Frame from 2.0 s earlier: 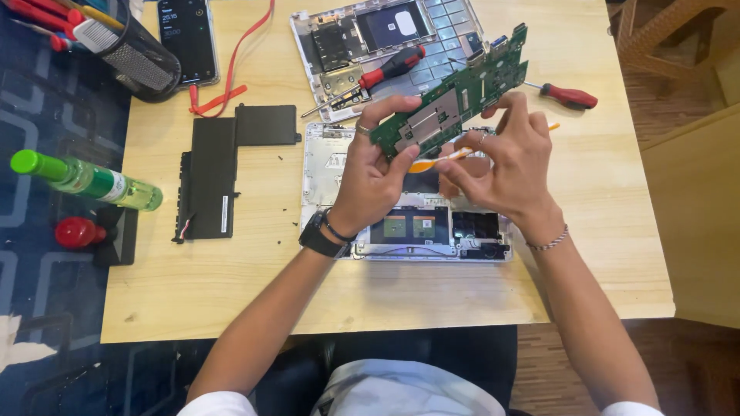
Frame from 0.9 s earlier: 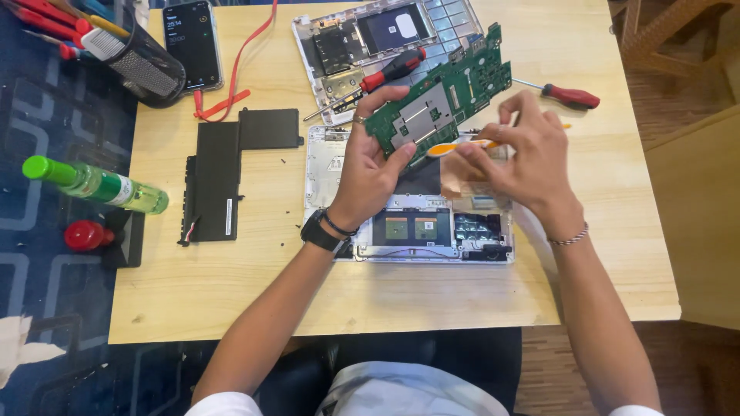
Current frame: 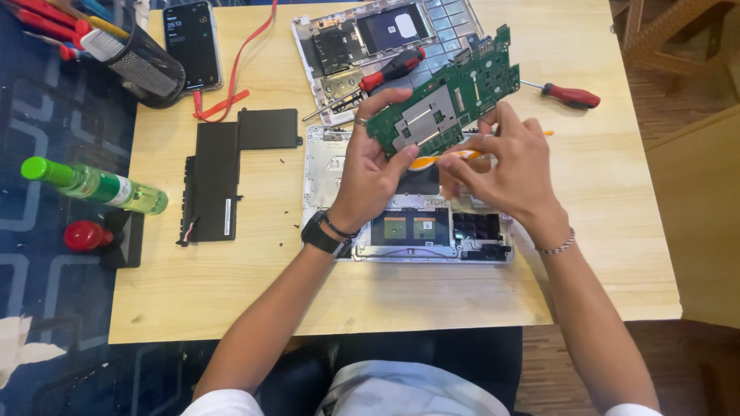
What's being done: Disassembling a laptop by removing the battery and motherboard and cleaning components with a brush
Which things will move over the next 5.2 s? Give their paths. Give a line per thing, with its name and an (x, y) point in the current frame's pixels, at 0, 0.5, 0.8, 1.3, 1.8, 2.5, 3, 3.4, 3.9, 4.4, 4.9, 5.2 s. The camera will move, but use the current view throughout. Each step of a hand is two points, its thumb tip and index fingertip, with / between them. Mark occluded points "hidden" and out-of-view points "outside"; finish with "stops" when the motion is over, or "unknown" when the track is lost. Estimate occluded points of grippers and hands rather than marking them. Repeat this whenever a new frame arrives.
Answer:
green laptop motherboard: (444, 102) (436, 100) (427, 107) (418, 123) (395, 127) (362, 109) (368, 108) (374, 110) (369, 109) (370, 112) (381, 114) (384, 116)
orange and white toothbrush: (476, 153) (511, 140) (539, 107) (546, 120) (516, 138) (506, 140) (506, 137) (487, 142) (506, 135) (493, 141) (484, 144) (486, 145)
left hand: (417, 142)/(402, 89) (416, 142)/(394, 85) (402, 144)/(382, 78) (347, 106)/(394, 62) (416, 161)/(425, 155) (385, 127)/(419, 122) (392, 128)/(420, 120) (394, 138)/(413, 120) (395, 133)/(425, 122) (397, 138)/(426, 128) (403, 145)/(429, 131) (406, 149)/(430, 133)
right hand: (441, 160)/(456, 155) (477, 143)/(492, 143) (541, 113)/(508, 121) (481, 121)/(495, 152) (455, 151)/(450, 162) (471, 145)/(500, 140) (472, 146)/(494, 138) (453, 151)/(478, 141) (470, 144)/(497, 136) (452, 154)/(481, 139) (450, 159)/(476, 143) (451, 160)/(474, 145)

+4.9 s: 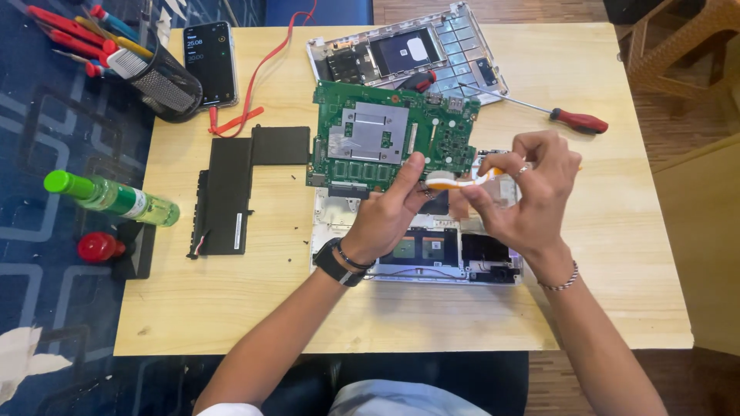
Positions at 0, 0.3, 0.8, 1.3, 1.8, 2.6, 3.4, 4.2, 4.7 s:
green laptop motherboard: (392, 139) (394, 141) (388, 137) (382, 137) (393, 143) (397, 146) (396, 139) (372, 132) (399, 144)
orange and white toothbrush: (495, 173) (496, 174) (511, 170) (513, 166) (490, 174) (494, 176) (498, 169) (520, 161) (502, 173)
left hand: (413, 169)/(439, 156) (415, 173)/(440, 158) (414, 165)/(436, 146) (405, 166)/(430, 152) (412, 174)/(432, 152) (421, 173)/(450, 161) (421, 169)/(447, 155) (401, 145)/(408, 169) (407, 174)/(433, 168)
right hand: (460, 187)/(486, 171) (462, 188)/(484, 172) (476, 183)/(499, 168) (480, 178)/(503, 166) (458, 188)/(480, 175) (461, 187)/(485, 175) (464, 184)/(485, 169) (493, 166)/(508, 157) (492, 173)/(491, 185)

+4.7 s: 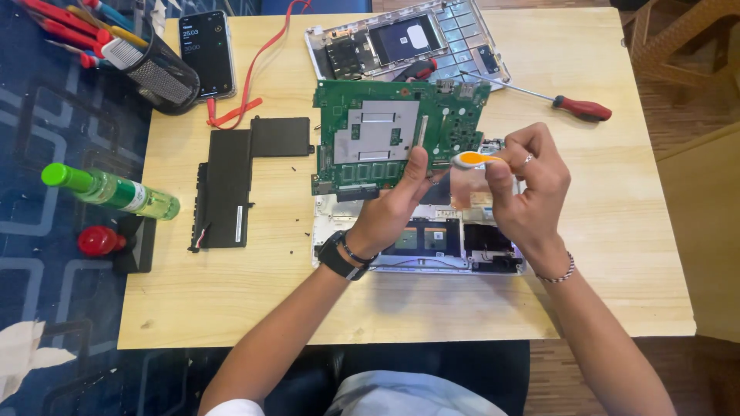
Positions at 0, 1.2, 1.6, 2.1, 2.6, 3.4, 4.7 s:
green laptop motherboard: (399, 134) (384, 129) (377, 127) (391, 135) (391, 135) (391, 121) (438, 133)
orange and white toothbrush: (504, 162) (502, 158) (513, 151) (492, 159) (490, 163) (525, 151) (520, 211)
left hand: (407, 164)/(433, 158) (387, 138)/(467, 147) (384, 138)/(451, 130) (399, 154)/(461, 162) (398, 156)/(455, 158) (392, 145)/(436, 135) (337, 142)/(430, 103)
right hand: (494, 162)/(492, 175) (465, 170)/(491, 156) (480, 158)/(503, 151) (465, 170)/(486, 160) (460, 175)/(482, 162) (497, 160)/(514, 151) (505, 159)/(491, 158)

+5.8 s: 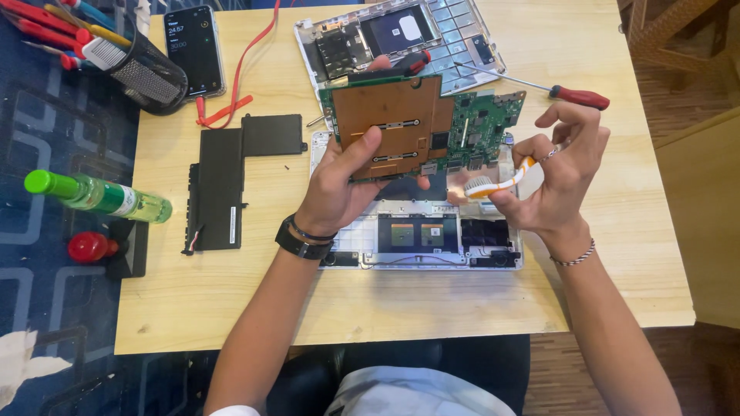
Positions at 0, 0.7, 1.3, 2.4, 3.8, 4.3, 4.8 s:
green laptop motherboard: (419, 127) (415, 120) (406, 110) (410, 115) (414, 113) (415, 116) (410, 108)
orange and white toothbrush: (527, 165) (538, 142) (523, 151) (537, 137) (551, 132) (564, 136) (564, 135)
left hand: (377, 134)/(399, 101) (371, 126)/(395, 99) (367, 111)/(379, 90) (375, 114)/(392, 102) (379, 116)/(396, 100) (377, 115)/(392, 100) (370, 111)/(384, 95)
right hand: (495, 191)/(519, 159) (507, 147)/(531, 150) (486, 167)/(517, 144) (492, 147)/(529, 134) (512, 144)/(541, 126) (528, 148)/(553, 129) (529, 153)/(555, 127)

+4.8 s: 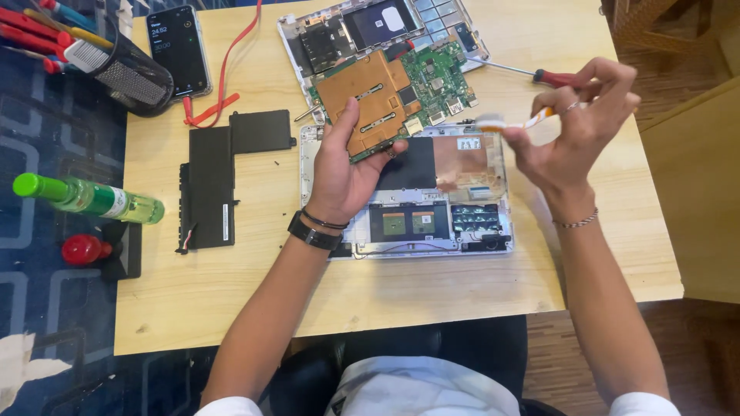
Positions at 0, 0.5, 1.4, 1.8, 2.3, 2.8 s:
green laptop motherboard: (393, 96) (398, 102) (387, 95) (379, 90) (387, 94) (344, 77)
orange and white toothbrush: (545, 114) (520, 128) (529, 111) (538, 106) (530, 119) (597, 82)
left hand: (354, 100)/(368, 84) (359, 104)/(374, 89) (352, 98)/(369, 87) (341, 93)/(361, 80) (350, 97)/(364, 88) (300, 82)/(318, 67)
right hand: (510, 133)/(537, 107) (480, 146)/(514, 122) (488, 122)/(520, 104) (498, 109)/(527, 100) (492, 136)/(523, 112) (585, 71)/(600, 103)

